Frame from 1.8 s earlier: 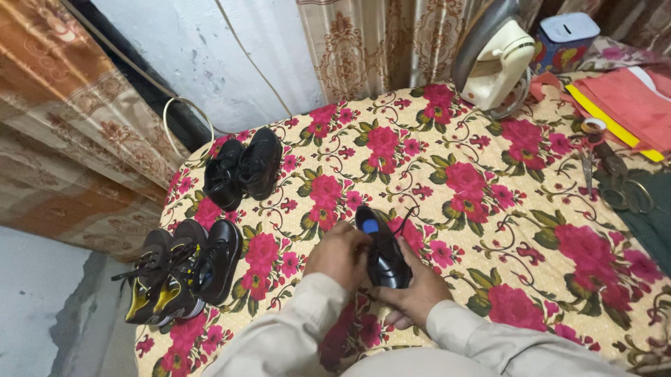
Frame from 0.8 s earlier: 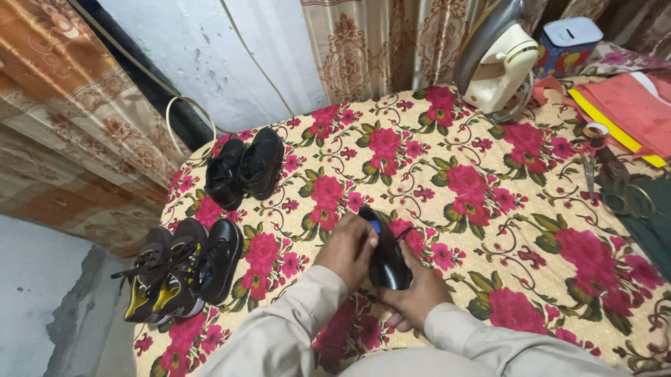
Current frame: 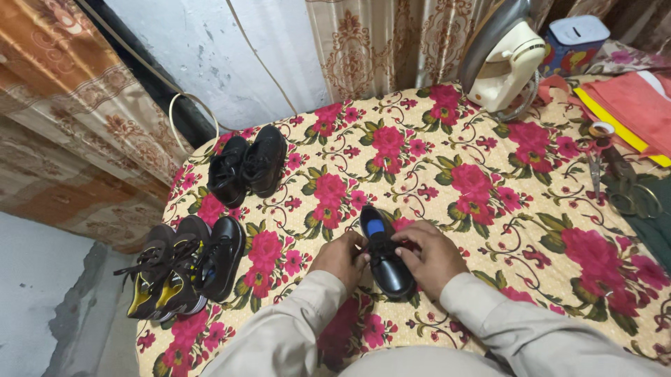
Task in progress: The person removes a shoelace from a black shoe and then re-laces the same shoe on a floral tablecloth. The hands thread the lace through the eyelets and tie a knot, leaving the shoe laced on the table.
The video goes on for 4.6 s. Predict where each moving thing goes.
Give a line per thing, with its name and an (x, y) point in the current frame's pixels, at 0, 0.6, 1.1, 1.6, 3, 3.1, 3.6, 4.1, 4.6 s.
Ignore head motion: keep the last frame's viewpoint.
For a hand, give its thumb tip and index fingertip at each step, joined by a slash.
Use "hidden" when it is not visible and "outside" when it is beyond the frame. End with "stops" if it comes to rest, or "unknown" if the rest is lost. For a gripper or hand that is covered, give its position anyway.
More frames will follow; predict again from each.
left hand: (365, 256)/(362, 244) (361, 256)/(359, 248) (344, 256)/(339, 255) (303, 256)/(301, 257) (367, 251)/(363, 253) (369, 247)/(365, 251) (367, 250)/(374, 241) (373, 253)/(375, 271) (403, 249)/(408, 256)
right hand: (401, 251)/(397, 239) (405, 238)/(405, 233) (434, 217)/(437, 220) (473, 228)/(478, 236) (395, 247)/(393, 239) (393, 247)/(390, 237) (399, 250)/(395, 243) (424, 261)/(422, 260) (398, 242)/(419, 266)

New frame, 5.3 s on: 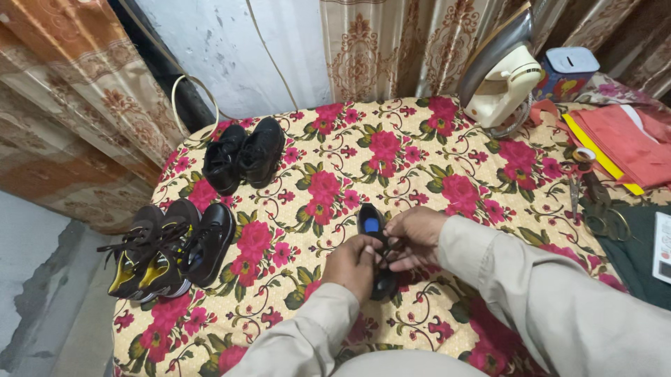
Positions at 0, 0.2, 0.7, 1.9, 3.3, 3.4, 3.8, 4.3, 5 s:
left hand: (370, 244)/(379, 245) (363, 251)/(366, 244) (376, 241)/(374, 240) (379, 237)/(376, 235) (366, 238)/(366, 249) (343, 245)/(339, 254) (335, 254)/(330, 252) (364, 243)/(377, 227) (366, 243)/(364, 236)
right hand: (389, 230)/(386, 234) (385, 228)/(380, 236) (388, 247)/(384, 249) (389, 234)/(389, 229) (396, 236)/(393, 238) (416, 230)/(409, 232) (413, 232)/(408, 233) (391, 245)/(394, 232) (396, 241)/(393, 230)

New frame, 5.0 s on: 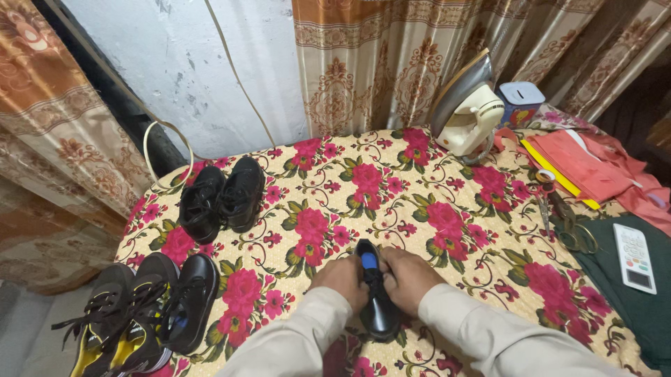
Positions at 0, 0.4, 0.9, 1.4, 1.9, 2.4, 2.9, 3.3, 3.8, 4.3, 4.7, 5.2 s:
black leather shoe with blue insole: (375, 291) (375, 290) (375, 292) (374, 290) (376, 291) (374, 287) (376, 290) (367, 307) (370, 312) (370, 316) (368, 314) (364, 319)
left hand: (360, 284)/(356, 276) (362, 281)/(358, 277) (361, 282)/(361, 277) (361, 283)/(359, 276) (368, 275)/(360, 278) (362, 280)/(357, 280) (373, 292)/(367, 290) (366, 262)/(369, 255) (367, 275)/(373, 274) (370, 298)/(377, 286) (356, 294)/(364, 287) (366, 300)/(362, 291)
right hand: (390, 279)/(385, 268) (387, 279)/(385, 269) (388, 273)/(387, 262) (388, 280)/(385, 271) (381, 277)/(383, 279) (387, 277)/(390, 279) (389, 278)/(382, 280) (370, 288)/(372, 296) (371, 288)/(376, 297) (373, 294)/(371, 298) stops

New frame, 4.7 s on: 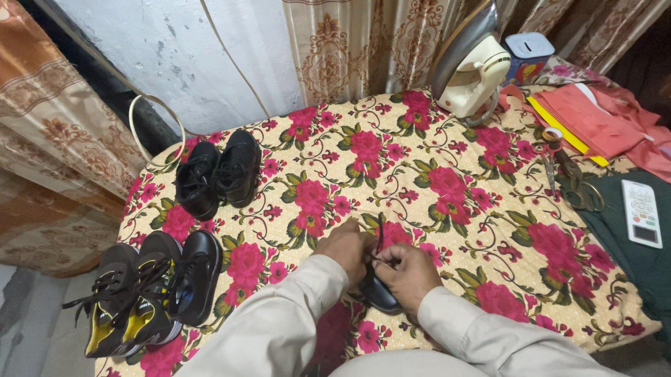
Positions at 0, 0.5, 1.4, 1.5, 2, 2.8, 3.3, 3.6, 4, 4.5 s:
black leather shoe with blue insole: (373, 281) (370, 286) (366, 277) (365, 277) (367, 278) (365, 275) (363, 277) (364, 276) (365, 279) (372, 266)
left hand: (361, 262)/(369, 254) (371, 267)/(367, 258) (323, 262)/(325, 259) (322, 259)/(324, 258) (330, 255)/(323, 260) (375, 274)/(368, 279) (355, 284)/(349, 274) (365, 290)/(362, 291) (353, 243)/(359, 247) (363, 253)/(371, 248)
right hand: (375, 266)/(375, 265) (377, 264)/(374, 266) (388, 274)/(393, 280) (388, 274)/(395, 282) (392, 285)/(396, 285) (374, 247)/(380, 273) (367, 267)/(369, 276) (368, 263)/(368, 270) (364, 271)/(370, 278) (375, 257)/(375, 260)

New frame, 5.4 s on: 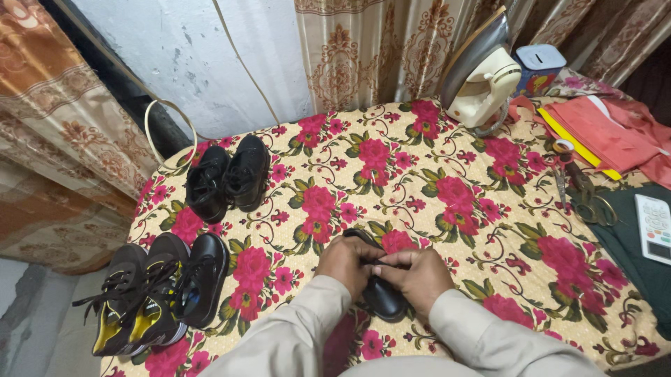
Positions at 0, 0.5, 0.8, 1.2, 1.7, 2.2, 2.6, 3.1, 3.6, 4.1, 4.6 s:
black leather shoe with blue insole: (375, 276) (373, 278) (373, 279) (372, 278) (372, 277) (373, 278) (371, 277) (369, 276) (368, 278) (368, 280) (353, 277)
left hand: (373, 271)/(380, 256) (370, 268)/(375, 258) (368, 272)/(367, 258) (366, 271)/(358, 270) (369, 272)/(363, 272) (369, 276)/(360, 271) (368, 277)/(361, 273) (344, 274)/(342, 271) (341, 279)/(336, 277) (335, 292)/(306, 259) (365, 309)/(352, 301)
right hand: (376, 270)/(376, 266) (376, 269)/(383, 263) (377, 266)/(377, 268) (376, 263)/(376, 265) (377, 265)/(376, 269) (378, 273)/(377, 278) (379, 270)/(376, 273) (384, 272)/(384, 278) (388, 273)/(392, 278) (401, 287)/(410, 260) (378, 323)/(381, 322)

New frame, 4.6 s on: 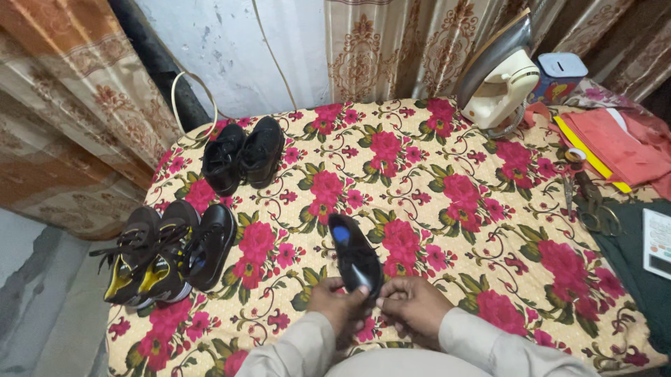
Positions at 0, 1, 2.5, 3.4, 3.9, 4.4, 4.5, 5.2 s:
black leather shoe with blue insole: (355, 257) (241, 247) (237, 241) stops
black lace-up sneaker: (261, 152) (261, 152) (316, 189) (369, 238) (361, 237) (364, 240) (364, 237) (367, 251)
left hand: (364, 289)/(352, 282) (230, 281)/(229, 287) (337, 254)/(333, 229) (381, 317)/(384, 295) (338, 290)/(344, 261) (351, 294)/(348, 244) (349, 291)/(346, 247) (388, 178)/(391, 183)
right hand: (375, 302)/(378, 302) (407, 311)/(403, 301) (397, 311)/(407, 302) (399, 263)/(406, 237) (366, 266)/(359, 228) (373, 254)/(368, 238) (373, 244)/(374, 236) (411, 175)/(408, 168)

